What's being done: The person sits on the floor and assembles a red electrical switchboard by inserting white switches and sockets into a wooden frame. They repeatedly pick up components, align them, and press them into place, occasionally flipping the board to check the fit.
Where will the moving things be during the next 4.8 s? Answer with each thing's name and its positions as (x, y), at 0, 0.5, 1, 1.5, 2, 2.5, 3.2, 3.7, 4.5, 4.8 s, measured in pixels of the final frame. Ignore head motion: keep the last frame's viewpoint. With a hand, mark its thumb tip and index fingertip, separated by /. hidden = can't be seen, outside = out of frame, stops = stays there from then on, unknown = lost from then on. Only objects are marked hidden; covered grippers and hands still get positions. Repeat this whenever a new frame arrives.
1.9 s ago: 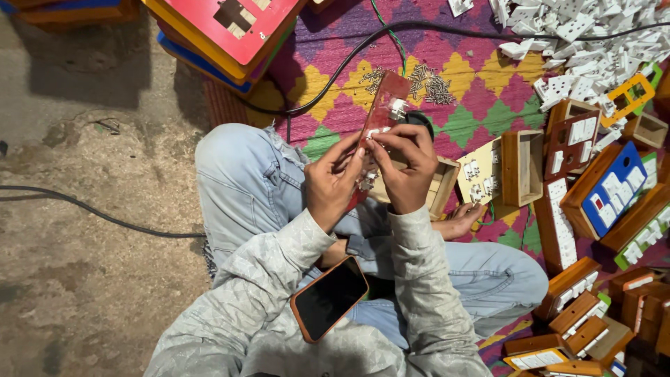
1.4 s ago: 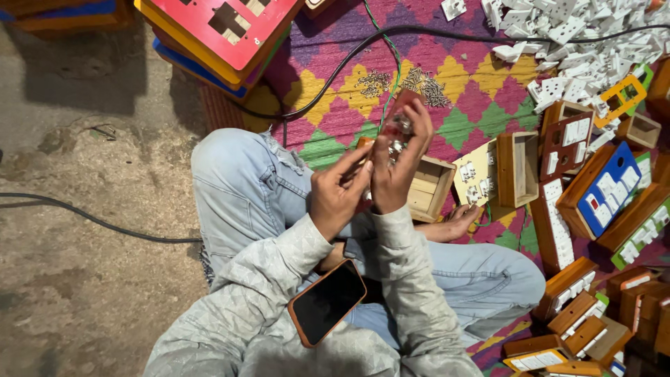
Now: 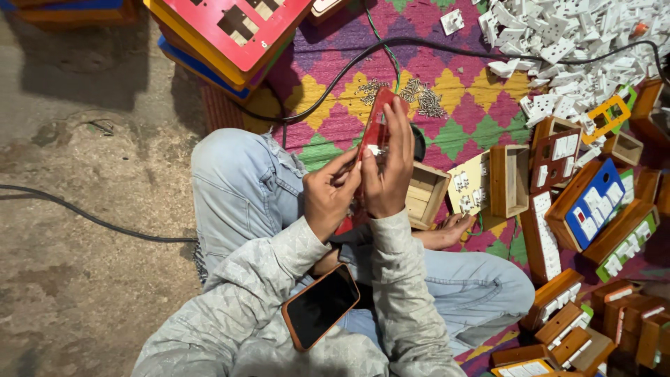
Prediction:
red switchboard panel with switches: (370, 155) (370, 156) (368, 157) (369, 160) (368, 160) (376, 154) (407, 158) (394, 163) (345, 73) (351, 86)
left hand: (359, 167)/(356, 145) (360, 168)/(358, 146) (360, 168)/(357, 147) (362, 170)/(358, 147) (361, 183)/(359, 146) (344, 161)/(343, 133) (391, 123)/(371, 72) (375, 148)/(365, 122) (279, 59)/(295, 63) (297, 70)/(308, 70)
right hand: (369, 149)/(390, 107) (372, 141)/(390, 106) (373, 140)/(389, 105) (376, 146)/(390, 106) (371, 146)/(381, 113) (374, 179)/(399, 128) (472, 177)/(451, 162) (458, 179)/(443, 163) (480, 173)/(480, 166) (433, 169)/(434, 172)

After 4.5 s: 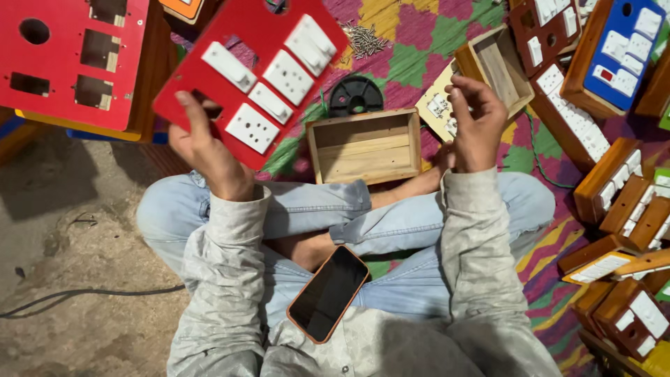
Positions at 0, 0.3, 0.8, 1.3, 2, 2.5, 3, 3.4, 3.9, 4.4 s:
red switchboard panel with switches: (254, 71) (265, 81) (304, 120) (307, 130) (315, 104) (329, 94) (340, 98) (343, 107) (272, 81) (257, 81)
white rocker switch: hidden hidden hidden outside (418, 37) (342, 83) (340, 81) (338, 87) (262, 64) (244, 69)
left hand: (181, 96)/(202, 88) (201, 98)/(218, 89) (241, 112)/(258, 112) (245, 125)/(264, 123) (250, 98)/(266, 103) (267, 101)/(285, 100) (275, 102)/(292, 106) (278, 101)/(296, 109) (206, 103)/(224, 99) (188, 114)/(204, 105)
right hand: (455, 91)/(454, 82) (408, 109)/(411, 111) outside outside (438, 52)/(442, 24) (367, 98)/(362, 87) (350, 97)/(357, 90) (342, 98)/(342, 75) (402, 51)/(403, 44) (370, 67)/(367, 61)

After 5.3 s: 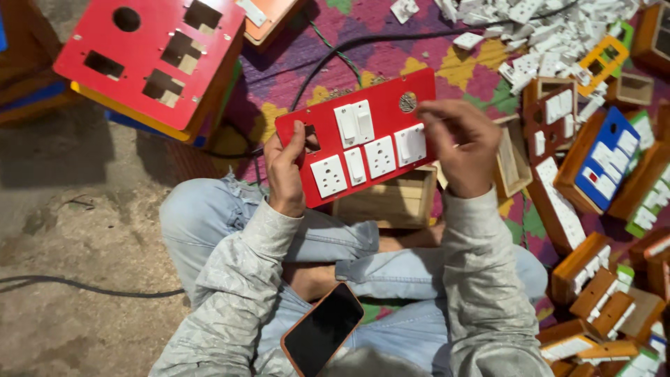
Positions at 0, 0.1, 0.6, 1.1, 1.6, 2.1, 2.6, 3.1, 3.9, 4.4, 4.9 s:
red switchboard panel with switches: (361, 137) (364, 142) (369, 149) (369, 150) (379, 144) (379, 154) (376, 155) (232, 91) (275, 103) (306, 114) (342, 140)
white rocker switch: (363, 120) (368, 126) (376, 131) (386, 134) (380, 125) (376, 137) (367, 141) (276, 90) (314, 109) (339, 119) (366, 146)
left hand: (295, 122)/(309, 132) (301, 126)/(317, 136) (316, 129)/(331, 139) (341, 135)/(346, 140) (318, 116)/(326, 123) (386, 228)/(381, 128) (382, 211)/(363, 125) (226, 154)/(248, 105) (245, 149)/(277, 118) (278, 149)/(337, 112) (312, 163)/(354, 145)
right hand: (430, 118)/(427, 108) (408, 130)/(406, 117) (384, 126)/(385, 113) (392, 123)/(392, 101) (444, 104)/(444, 92) (442, 129)/(430, 125) (467, 128)/(444, 121) (353, 121)/(353, 112) (348, 110)/(350, 104) (387, 124)/(391, 119) (382, 148)/(383, 139)

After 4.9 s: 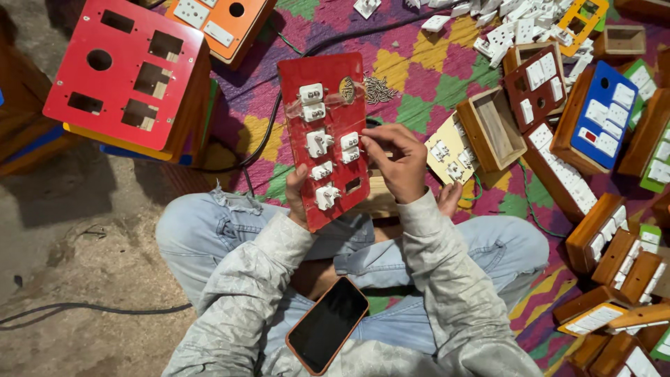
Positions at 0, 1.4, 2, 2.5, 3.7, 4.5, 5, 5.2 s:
red switchboard panel with switches: (326, 139) (341, 143) (314, 135) (312, 135) (296, 132) (335, 141) (291, 127) (291, 128)
white rocker switch: (350, 141) (359, 142) (344, 136) (344, 137) (326, 132) (319, 154) (282, 140) (281, 142)
left hand: (299, 165)/(340, 142) (309, 163)/(347, 144) (281, 162)/(321, 133) (279, 161)/(320, 134) (279, 165)/(296, 131) (329, 150)/(320, 135) (293, 135)/(276, 119) (293, 135)/(279, 122)
right hand: (366, 141)/(366, 132) (372, 142)/(372, 132) (357, 156)/(373, 132) (357, 155)/(372, 133) (346, 157)/(364, 126) (384, 129)/(377, 111) (365, 103)/(370, 91) (363, 97)/(368, 93)

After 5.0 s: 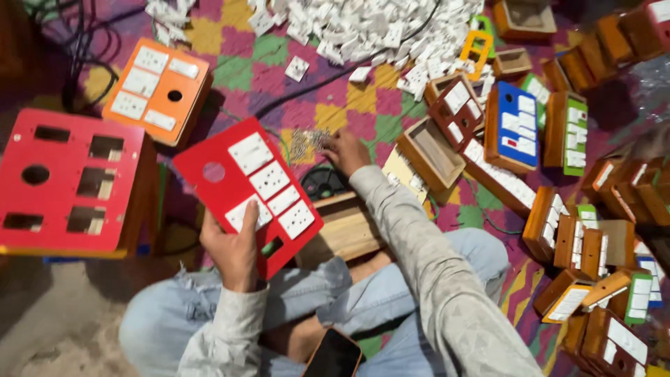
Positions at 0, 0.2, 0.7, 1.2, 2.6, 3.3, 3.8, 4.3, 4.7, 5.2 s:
red switchboard panel with switches: (251, 194) (251, 194) (274, 190) (278, 183) (286, 190) (285, 191) (299, 186) (301, 187) (296, 186) (278, 190)
white rocker switch: (244, 208) (244, 210) (264, 209) (274, 210) (279, 213) (279, 213) (292, 207) (294, 207) (292, 206) (278, 205)
left hand: (254, 202)/(234, 190) (254, 201)/(237, 191) (272, 202)/(256, 189) (280, 205)/(268, 194) (286, 209)/(266, 191) (285, 211)/(266, 194) (297, 204)/(281, 190) (296, 208)/(280, 191) (292, 207)/(276, 189) (282, 201)/(267, 195)
right hand: (317, 152)/(320, 140) (314, 147)/(318, 143) (329, 153)/(325, 144) (302, 204)/(298, 196) (303, 209)/(311, 201) (304, 208)/(313, 201) (304, 194)/(319, 170) (302, 199)/(313, 154) (300, 195)/(308, 155) (295, 199)/(298, 197)

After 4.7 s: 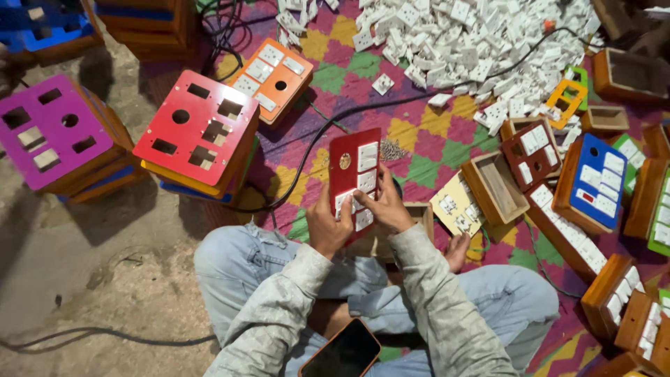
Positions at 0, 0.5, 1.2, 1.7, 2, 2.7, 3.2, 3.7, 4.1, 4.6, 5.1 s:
red switchboard panel with switches: (355, 182) (339, 180) (334, 186) (337, 189) (335, 188) (317, 179) (313, 177) (319, 173) (334, 164) (349, 165) (357, 169)
white rocker switch: (347, 199) (336, 193) (332, 198) (336, 198) (330, 196) (309, 191) (306, 194) (313, 191) (326, 188) (337, 188) (341, 190)
left hand: (348, 197)/(337, 178) (339, 191)/(328, 182) (337, 192)/(326, 181) (340, 194)/(329, 183) (334, 192)/(323, 182) (314, 184)/(303, 178) (311, 187)/(301, 182) (319, 185)/(308, 178) (333, 183)/(322, 174) (345, 185)/(333, 176) (348, 187)/(337, 176)
right hand: (355, 193)/(371, 160) (351, 192)/(355, 190) (352, 201)/(348, 189) (358, 201)/(355, 192) (369, 189)/(369, 183) (391, 157)/(392, 153) (380, 160)/(380, 154) (391, 147)/(397, 148) (370, 188)/(369, 181) (360, 191)/(358, 184) (359, 191)/(396, 140)

